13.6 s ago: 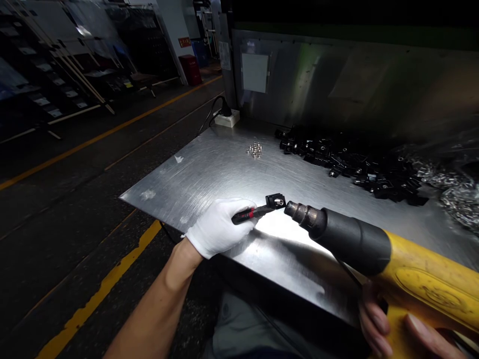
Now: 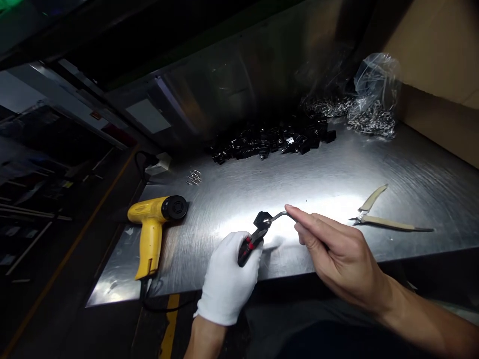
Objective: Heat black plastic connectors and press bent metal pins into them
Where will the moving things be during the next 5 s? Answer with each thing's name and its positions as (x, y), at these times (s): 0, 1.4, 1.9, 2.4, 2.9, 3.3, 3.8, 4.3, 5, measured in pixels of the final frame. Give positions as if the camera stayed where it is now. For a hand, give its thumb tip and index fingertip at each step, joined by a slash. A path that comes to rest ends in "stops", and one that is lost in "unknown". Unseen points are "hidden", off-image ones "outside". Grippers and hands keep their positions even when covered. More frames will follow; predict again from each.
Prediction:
red and black pliers: (251, 244) (247, 270) (258, 295) (259, 295) (259, 297) (260, 297) (263, 295) (262, 295) (258, 291)
black plastic connector: (263, 220) (258, 238) (260, 266) (263, 265) stops
bent metal rod: (283, 214) (274, 240) (267, 268) (268, 271) (266, 273) (268, 274) (268, 275) (270, 271) (267, 266)
left hand: (256, 244)/(257, 251) (259, 272)/(259, 287) (264, 290)/(273, 292) (266, 289)/(273, 299) (266, 290)/(273, 303) (266, 290)/(274, 301) (268, 289)/(279, 304) (268, 289)/(272, 306) (266, 287)/(261, 303)
right hand: (302, 233)/(288, 205) (281, 253)/(265, 230) (272, 282)/(260, 261) (274, 290)/(263, 264) (274, 292)/(261, 269) (274, 293)/(263, 272) (273, 294)/(265, 272) (276, 288)/(266, 264) (270, 275)/(257, 259)

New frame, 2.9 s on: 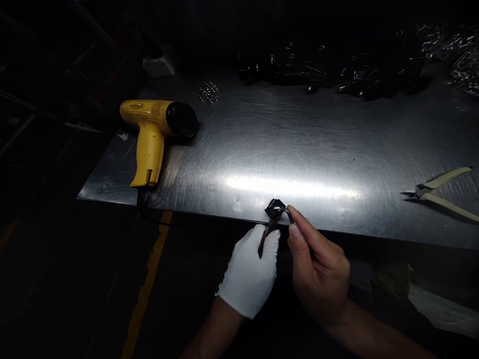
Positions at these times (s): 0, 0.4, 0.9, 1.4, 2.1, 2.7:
bent metal rod: (290, 215) (290, 217) (288, 219) (295, 214) (294, 210) (292, 203)
left hand: (276, 231)/(278, 244) (276, 232)/(279, 243) (278, 231)/(284, 247) (277, 232)/(275, 246) (273, 229)/(261, 241) (273, 228)/(260, 237)
right hand: (293, 235)/(292, 209) (292, 236)/(294, 212) (286, 237)/(293, 213) (297, 232)/(295, 206) (299, 218)/(284, 198) (299, 208)/(281, 198)

